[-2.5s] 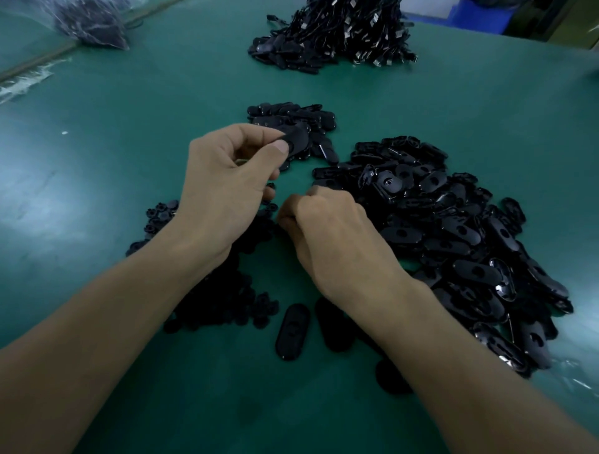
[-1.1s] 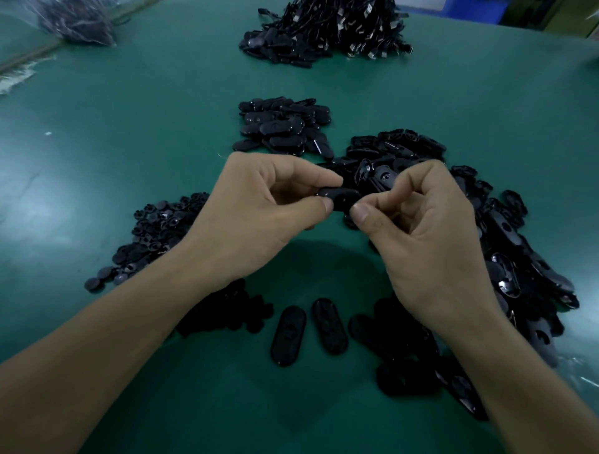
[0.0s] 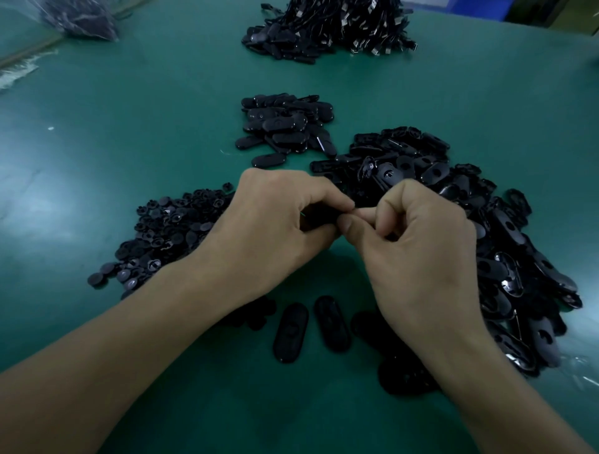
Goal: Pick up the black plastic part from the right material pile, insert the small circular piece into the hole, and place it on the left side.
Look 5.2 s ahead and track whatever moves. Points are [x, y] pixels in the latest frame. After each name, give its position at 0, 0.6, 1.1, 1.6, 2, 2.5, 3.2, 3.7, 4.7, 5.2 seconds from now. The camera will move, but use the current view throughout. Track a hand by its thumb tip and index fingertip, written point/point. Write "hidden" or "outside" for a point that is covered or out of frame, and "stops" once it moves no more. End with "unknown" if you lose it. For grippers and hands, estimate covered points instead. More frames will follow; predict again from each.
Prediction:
black oval plastic part: [320, 214] [332, 198] [336, 201] [336, 205] [339, 198] [290, 121] [283, 125] stops
black oval plastic part: hidden hidden hidden hidden hidden hidden hidden [370, 191] [357, 193] [252, 125]
left hand: [336, 223]/[352, 201] [334, 213]/[343, 192] [334, 213]/[334, 194] [335, 217]/[335, 199] [336, 203]/[340, 189] [274, 121]/[275, 111] [363, 159]/[359, 168] [356, 190]/[356, 186] [335, 195]/[337, 174] [258, 134]/[265, 115]
right hand: [342, 219]/[380, 239] [345, 208]/[339, 189] [341, 215]/[345, 197] [341, 217]/[344, 206] [350, 214]/[344, 187] [347, 219]/[339, 223] [347, 223]/[339, 230] [358, 199]/[380, 149] [372, 193]/[395, 181] [290, 242]/[276, 210]

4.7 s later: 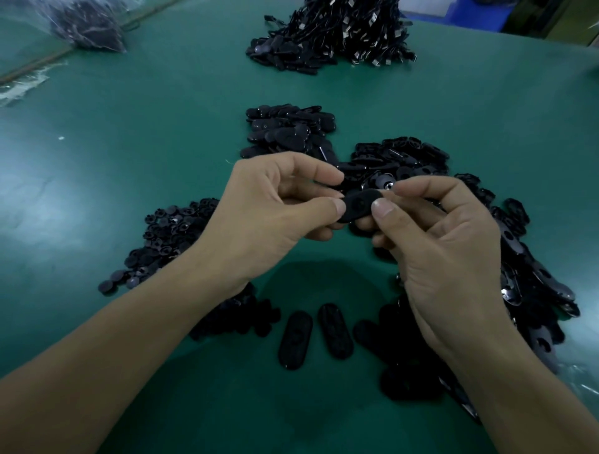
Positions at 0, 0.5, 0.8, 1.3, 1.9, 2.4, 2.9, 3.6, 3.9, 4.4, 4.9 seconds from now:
black oval plastic part: [358, 204] [257, 137] [282, 152] [308, 178] [339, 196] [350, 201] [347, 207] [318, 216] [321, 220] [328, 224] [327, 206]
small black circular piece: hidden hidden [276, 238] [348, 209] hidden hidden hidden hidden hidden hidden hidden
left hand: [338, 206]/[339, 186] [262, 145]/[270, 128] [280, 137]/[269, 134] [307, 173]/[300, 158] [321, 186]/[328, 180] [338, 199]/[348, 189] [345, 208]/[353, 194] [343, 212]/[358, 204] [338, 218]/[355, 205] [343, 231]/[358, 205] [336, 212]/[345, 195]
right hand: [374, 205]/[396, 194] [293, 251]/[280, 219] [271, 239]/[263, 224] [354, 197]/[343, 210] [354, 203]/[353, 183] [358, 207]/[400, 211] [352, 214]/[395, 225] [346, 224]/[395, 228] [343, 227]/[391, 231] [360, 226]/[369, 236] [342, 212]/[351, 207]

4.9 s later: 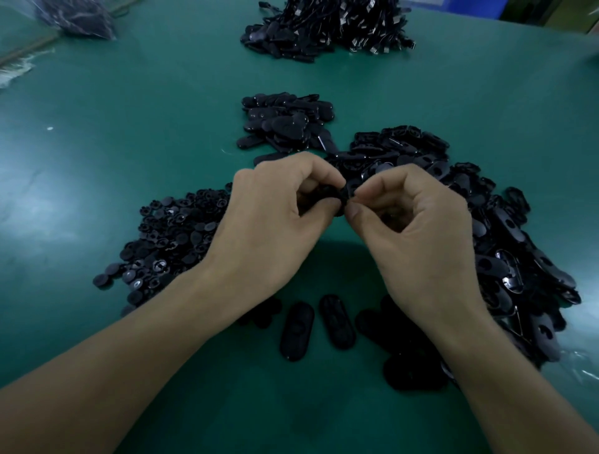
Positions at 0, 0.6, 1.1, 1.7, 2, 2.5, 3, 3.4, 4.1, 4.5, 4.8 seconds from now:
black oval plastic part: [328, 196] [339, 194] [338, 198] [334, 200] [299, 139] hidden hidden hidden hidden hidden hidden
black oval plastic part: hidden hidden hidden hidden hidden hidden [354, 154] [350, 170] [348, 188] [349, 184] [343, 180]
left hand: [337, 201]/[346, 184] [337, 201]/[349, 178] [337, 206]/[348, 184] [332, 202]/[340, 190] [293, 140]/[295, 135] [301, 104]/[293, 90] [354, 147]/[347, 154] [341, 179]/[340, 170] [339, 199]/[346, 179] [332, 183]/[346, 184] [335, 177]/[340, 172]
right hand: [344, 202]/[353, 196] [340, 203]/[350, 197] [340, 206]/[349, 202] [346, 208]/[343, 198] [368, 210]/[355, 205] [351, 225]/[338, 225] [355, 224]/[343, 221] [349, 198]/[358, 170] [349, 196]/[358, 160] [347, 199]/[362, 158] [344, 198]/[356, 174]

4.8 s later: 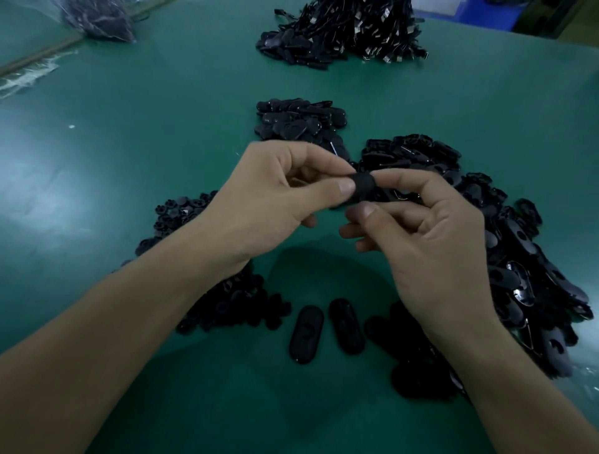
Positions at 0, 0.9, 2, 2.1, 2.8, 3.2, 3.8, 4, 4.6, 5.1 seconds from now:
black oval plastic part: [358, 187] [302, 140] [343, 198] [345, 198] [348, 187] [354, 193] [354, 200] stops
small black circular piece: hidden [276, 249] [363, 204] [363, 205] [369, 191] [368, 191] hidden hidden hidden hidden
left hand: [350, 184]/[355, 179] [289, 135]/[292, 133] [337, 205]/[340, 191] [335, 207]/[342, 191] [340, 201]/[350, 176] [351, 212]/[367, 183] [351, 219]/[365, 191] stops
right hand: [358, 205]/[371, 182] [276, 249]/[273, 241] [362, 203]/[364, 202] [358, 208]/[366, 206] [367, 198]/[375, 183] [368, 196]/[371, 190] [364, 200]/[368, 195] [367, 199]/[371, 193] stops

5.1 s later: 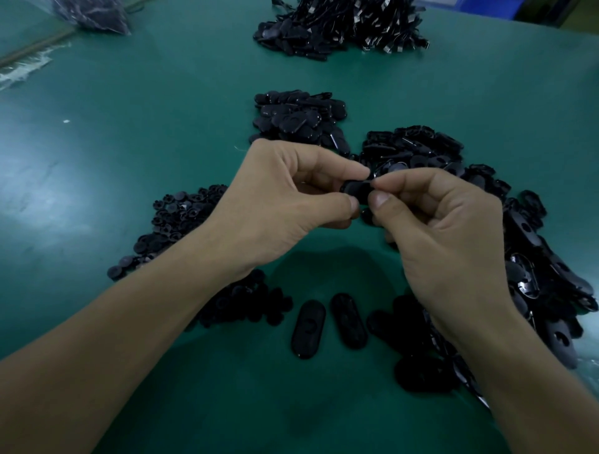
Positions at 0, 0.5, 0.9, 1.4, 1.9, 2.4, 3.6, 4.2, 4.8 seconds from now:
black oval plastic part: [357, 190] [351, 194] [361, 177] [358, 179] [358, 192] [338, 203] [347, 197] [348, 200] [306, 136]
left hand: [351, 209]/[367, 180] [351, 207]/[367, 181] [343, 183]/[352, 172] [346, 182]/[355, 170] [350, 198]/[364, 182] [349, 213]/[361, 193] [347, 209]/[349, 188] [348, 210]/[351, 193] [303, 136]/[296, 124]
right hand: [370, 191]/[371, 187] [362, 197]/[363, 190] [406, 165]/[411, 160] [374, 181]/[377, 169] [365, 190]/[366, 182] [360, 203]/[374, 214] [354, 206]/[362, 194] [354, 208]/[361, 202] [367, 208]/[359, 202]

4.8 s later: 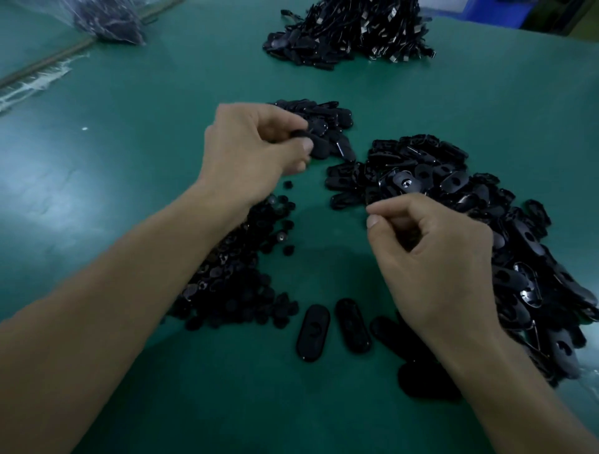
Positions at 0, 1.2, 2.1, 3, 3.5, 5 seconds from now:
black oval plastic part: hidden [341, 180] [304, 144] [330, 169] [354, 191] [344, 210]
left hand: [310, 144]/[303, 133] [348, 181]/[334, 170] [305, 138]/[301, 134] [316, 153]/[313, 160] [332, 183]/[341, 181] [347, 219]/[358, 205]
right hand: [372, 215]/[364, 209] [358, 227]/[351, 231] [299, 257]/[289, 218] [363, 213]/[351, 201] [378, 192]/[373, 183] [359, 216]/[370, 215]

